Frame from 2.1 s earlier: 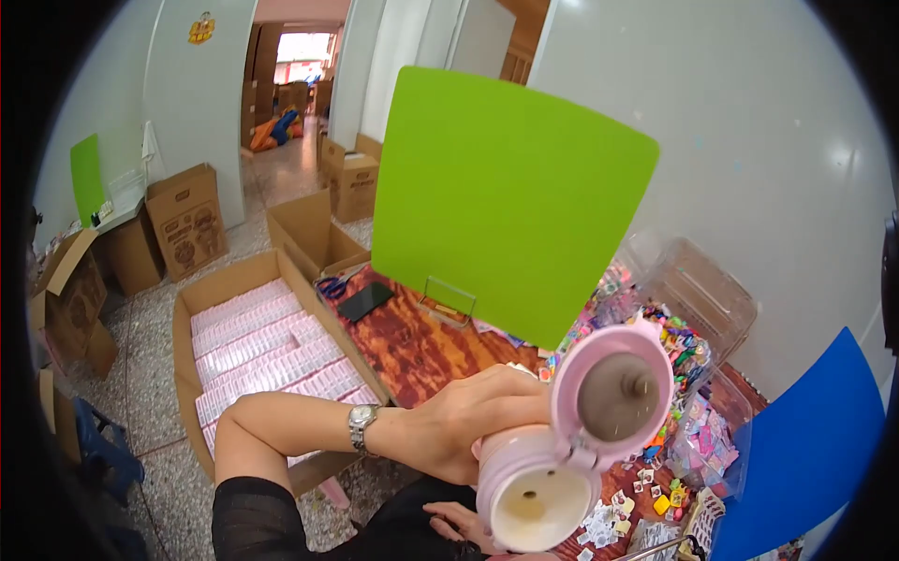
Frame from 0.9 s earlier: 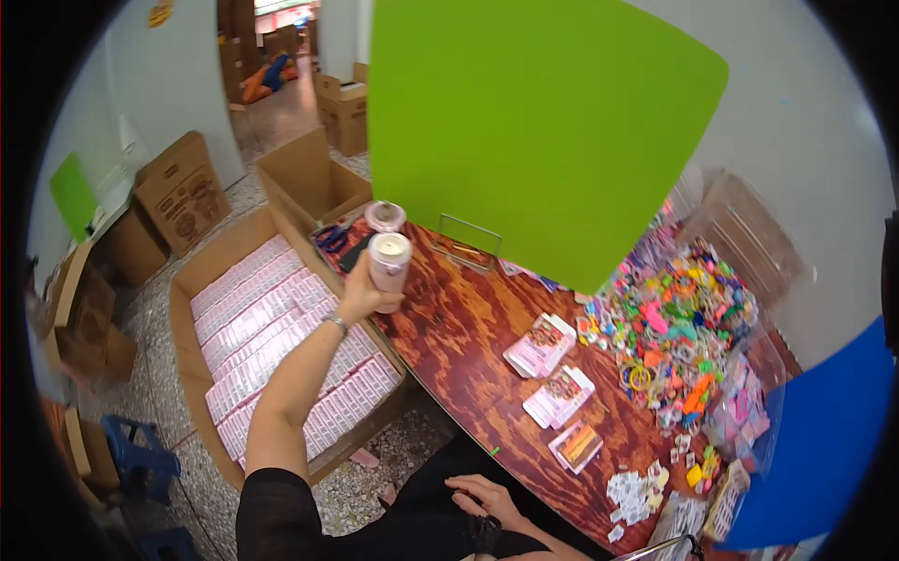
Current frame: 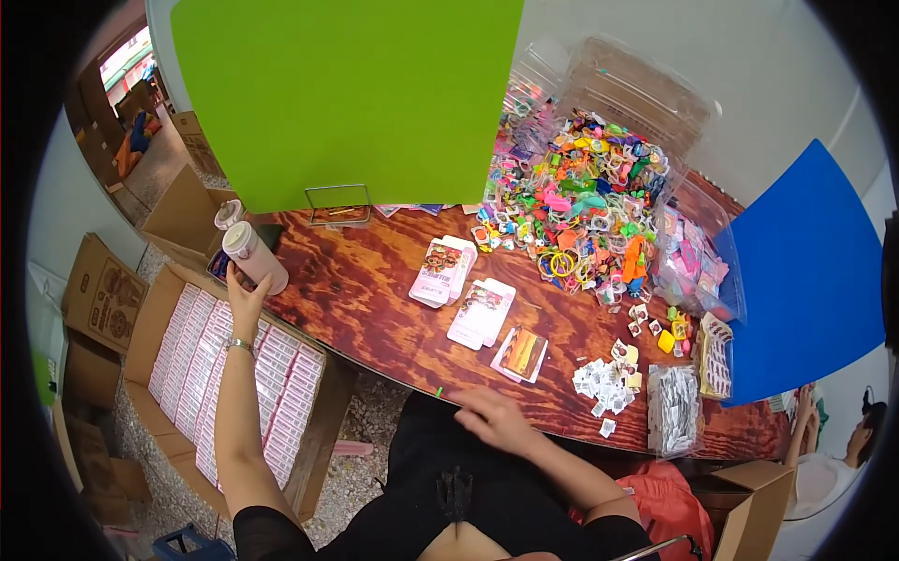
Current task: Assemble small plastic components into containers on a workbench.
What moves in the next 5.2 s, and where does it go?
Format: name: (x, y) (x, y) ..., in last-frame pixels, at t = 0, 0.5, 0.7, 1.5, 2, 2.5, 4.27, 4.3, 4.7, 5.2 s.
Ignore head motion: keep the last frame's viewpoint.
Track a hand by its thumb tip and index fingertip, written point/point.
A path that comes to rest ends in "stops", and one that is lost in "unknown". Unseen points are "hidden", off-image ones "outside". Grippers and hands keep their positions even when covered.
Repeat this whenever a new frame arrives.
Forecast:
small pink printed carton: (482, 313) (482, 313) (482, 313) (482, 313) (483, 308) (493, 308) (494, 344) (494, 344) (498, 347) (502, 354)
orange picture card: (523, 353) (523, 353) (515, 352) (517, 356) (516, 368) (524, 375) (524, 375) (524, 375) hidden hidden
small stack of pastel cards: (514, 359) (514, 359) (505, 357) (506, 362) (507, 379) stops
left hand: (268, 278)/(236, 260) (198, 235)/(225, 227) (177, 222)/(204, 208) (427, 358)/(423, 335) (501, 343)/(480, 306) (495, 337)/(473, 291) (498, 357)/(488, 310) stops
right hand: (458, 414)/(454, 395) (525, 374)/(529, 352) (529, 359)/(535, 337) (517, 362)/(526, 326) (511, 357)/(516, 333) (516, 312)/(523, 294) (516, 345)/(517, 333) (516, 345)/(517, 333) (519, 352)/(518, 339) (514, 352)/(516, 330)

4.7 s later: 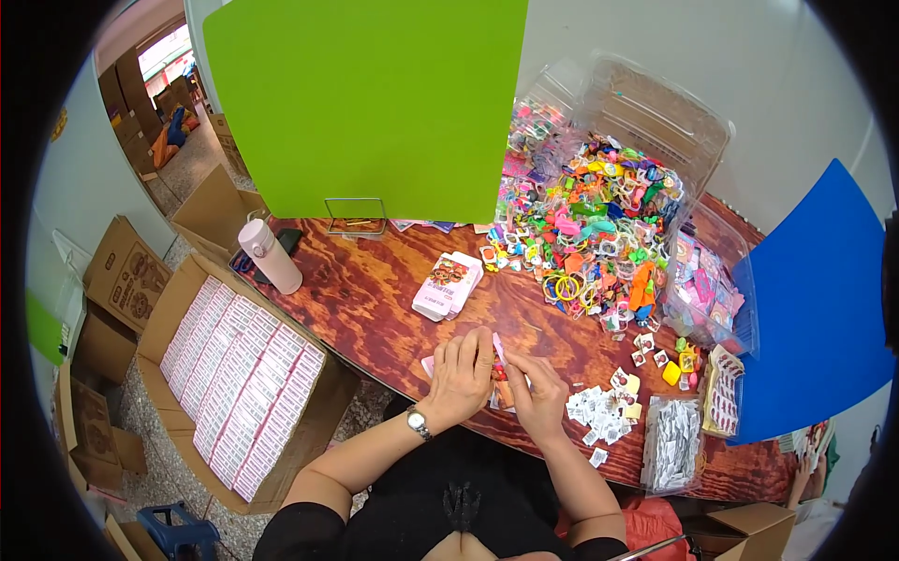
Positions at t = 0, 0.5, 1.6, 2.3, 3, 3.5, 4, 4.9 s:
small pink printed carton: (490, 360) (494, 368) (464, 354) (473, 365) (475, 368) (486, 374) (495, 379) (512, 394)
orange picture card: hidden hidden (514, 390) (494, 350) (484, 363) (496, 370) (505, 375) (521, 390)
left hand: (486, 373)/(484, 328) (489, 372)/(486, 325) (480, 383)/(456, 331) (487, 383)/(465, 349) (483, 386)/(469, 350) (491, 393)/(482, 356) (497, 398)/(490, 358) (512, 413)/(508, 373)
right hand: (509, 367)/(509, 353) (506, 367)/(509, 345) (528, 374)/(528, 363) (531, 349)/(530, 343) (604, 371)/(607, 355) (621, 378)/(626, 373) (610, 380)/(620, 368) (590, 463)/(604, 453)

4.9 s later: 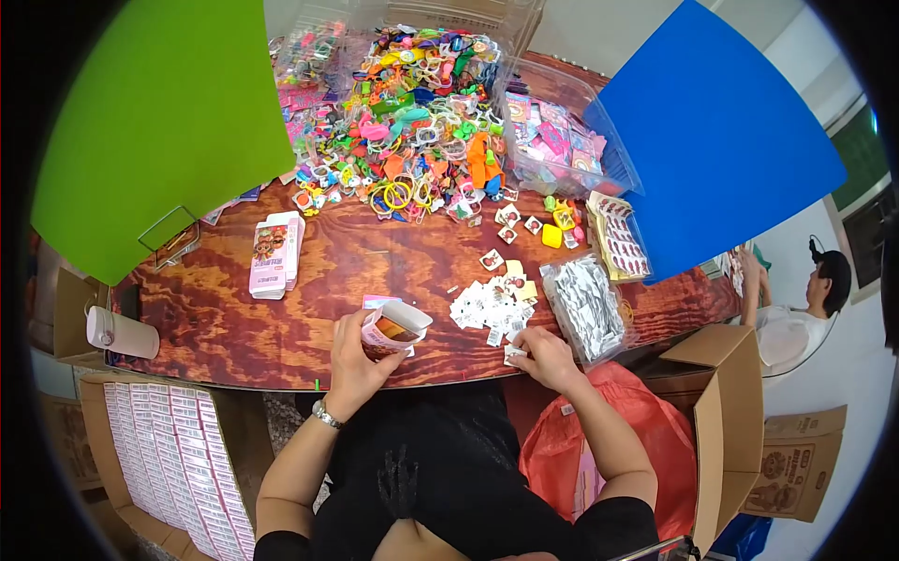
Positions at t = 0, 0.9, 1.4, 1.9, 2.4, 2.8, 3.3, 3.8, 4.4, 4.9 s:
small pink printed carton: (392, 331) (407, 335) (400, 335) (420, 332) (395, 324) (392, 323) (383, 317) (375, 311) (367, 294) (355, 299)
small white square tile: (513, 356) (419, 327) (442, 328) (449, 338) (406, 320) hidden hidden hidden hidden hidden
small clear-wrapped trinket: hidden hidden hidden hidden hidden hidden (465, 211) (469, 202) (373, 274) hidden
left hand: (400, 352)/(373, 314) (410, 355)/(391, 314) (398, 348)/(378, 314) (412, 351)/(399, 314) (401, 347)/(373, 303) (398, 344)/(369, 305) unknown
right hand: (511, 360)/(520, 343) (428, 329)/(431, 322) (462, 330)/(459, 318) (461, 343)/(461, 333) (419, 324)/(412, 307) (417, 330)/(399, 315) (462, 221)/(473, 207) (473, 214)/(472, 211) (394, 282)/(383, 264) (411, 284)/(406, 269)

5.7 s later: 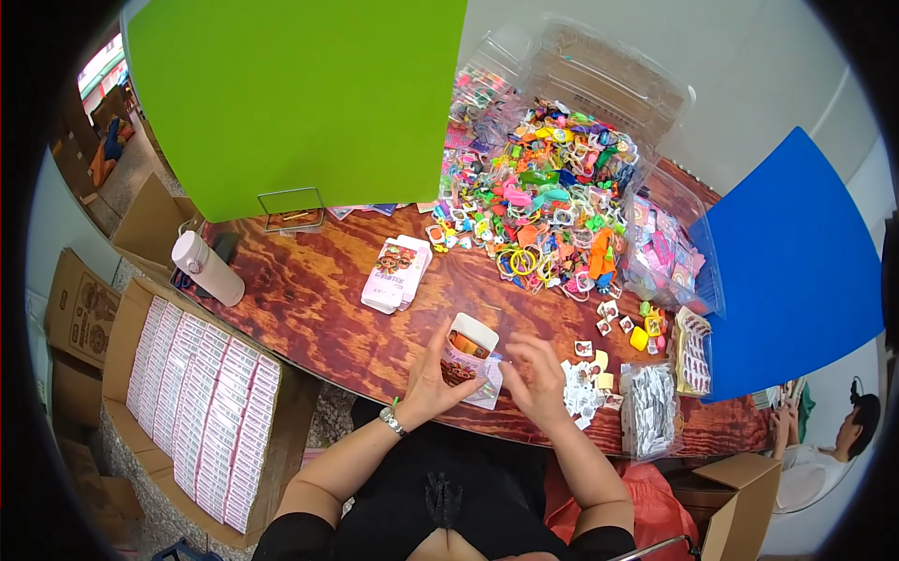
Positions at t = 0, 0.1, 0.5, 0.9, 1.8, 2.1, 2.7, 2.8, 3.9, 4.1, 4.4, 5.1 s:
small pink printed carton: (466, 353) (470, 360) (472, 370) (468, 371) (469, 362) (467, 357) (290, 305) (253, 293) (235, 297) stops
small pink printed carton: hidden hidden (392, 272) (392, 272) (392, 272) (392, 272) (392, 272) (392, 272) (391, 311) (405, 319) (412, 325) (427, 353)
left hand: (480, 381)/(445, 318) (484, 386)/(455, 328) (481, 395)/(466, 352) (477, 392)/(457, 341) (477, 386)/(443, 327) (473, 380)/(437, 322) (297, 313)/(282, 297) (261, 300)/(248, 287) (398, 326)/(392, 311) (422, 341)/(395, 309) (430, 353)/(392, 318) (439, 372)/(420, 337)
right hand: (500, 362)/(504, 345) (494, 370)/(496, 354) (492, 367)/(492, 352) (487, 368)/(484, 356) (483, 372)/(486, 353) (467, 366)/(469, 335) (442, 364)/(447, 326) (439, 357)/(442, 322) (413, 374)/(404, 368) (422, 398)/(408, 389) (430, 355)/(433, 337) (449, 352)/(445, 343)

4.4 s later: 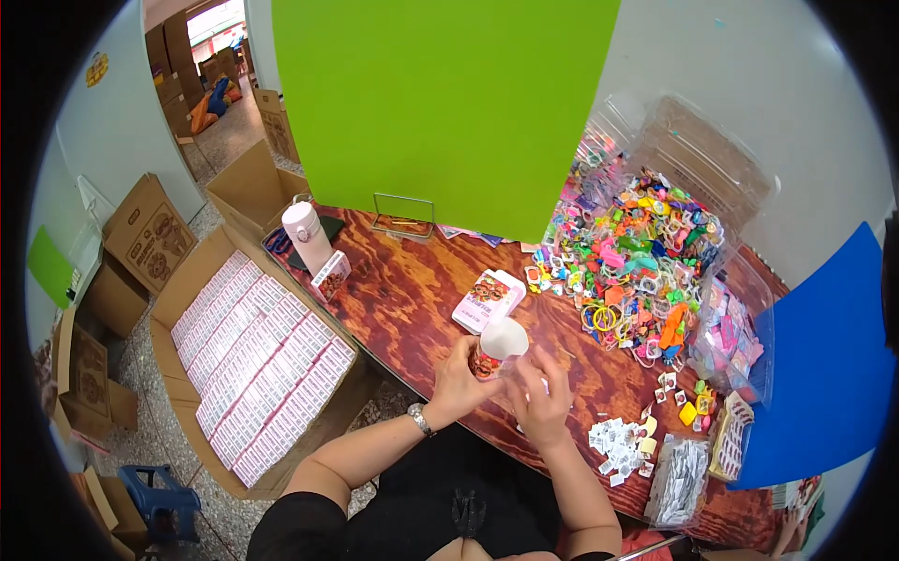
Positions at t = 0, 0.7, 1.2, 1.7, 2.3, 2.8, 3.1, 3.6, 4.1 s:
small pink printed carton: (494, 351) (503, 379) (504, 378) (503, 387) (504, 390) (493, 381) (495, 386) (504, 387) (492, 387)
die-cut character sticker: hidden hidden hidden hidden hidden (540, 412) (556, 403) (562, 386) (508, 386)
left hand: (505, 379)/(480, 339) (509, 398)/(506, 360) (501, 394)/(498, 345) (502, 404)/(496, 349) (511, 417)/(489, 349) (507, 412)/(491, 357) (508, 413)/(492, 355) (510, 409)/(496, 371) (500, 411)/(485, 369)
right hand: (508, 380)/(518, 363) (526, 381)/(524, 373) (515, 384)/(519, 377) (519, 393)/(523, 378) (534, 388)/(533, 373) (539, 425)/(560, 397) (553, 416)/(569, 395) (567, 395)/(587, 367) (523, 402)/(525, 386)

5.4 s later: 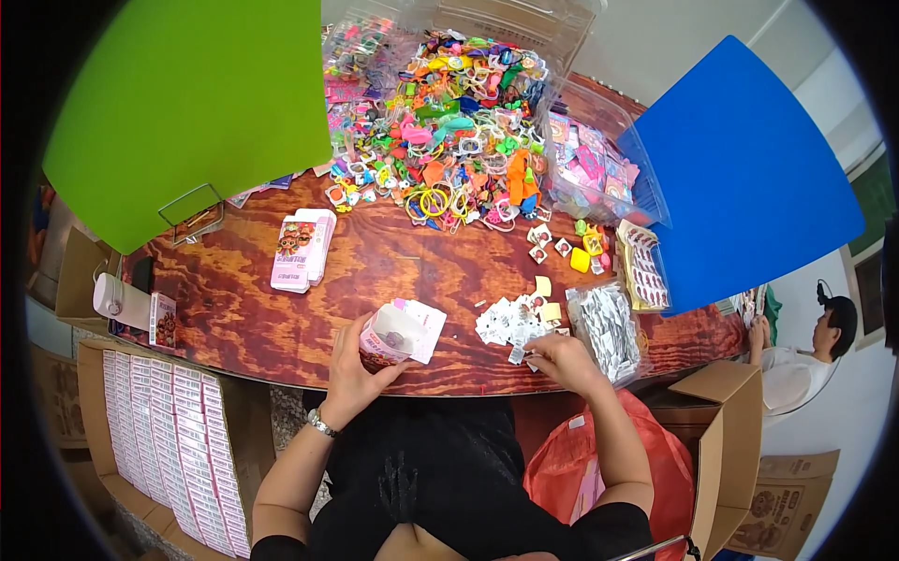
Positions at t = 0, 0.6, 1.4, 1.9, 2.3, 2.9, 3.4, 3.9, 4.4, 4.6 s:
small pink printed carton: (389, 338) (398, 342) (404, 349) (415, 350) (415, 349) (399, 362) (376, 350) (377, 346) (375, 320) (374, 317)
small square picture tile: hidden (534, 378) (534, 378) (532, 378) (443, 356) hidden hidden hidden hidden hidden
yellow plastic ring trinket: hidden hidden hidden hidden hidden hidden hidden (448, 237) (430, 250) (394, 286)
left hand: (401, 363)/(370, 316) (412, 368)/(381, 318) (415, 375)/(386, 325) (424, 377)/(395, 325) (421, 372)/(395, 327) (409, 377)/(367, 331) (395, 369)/(347, 323) (394, 367)/(349, 321) (394, 342)/(350, 306) (394, 335)/(350, 302)
right hand: (533, 356)/(530, 347) (526, 358)/(523, 344) (523, 352)/(528, 349) (539, 379)/(541, 366) (451, 359)/(463, 350) (452, 347)/(443, 336) (463, 250)/(469, 233) (448, 237)/(449, 227) (433, 248)/(423, 236) (399, 284)/(386, 268)

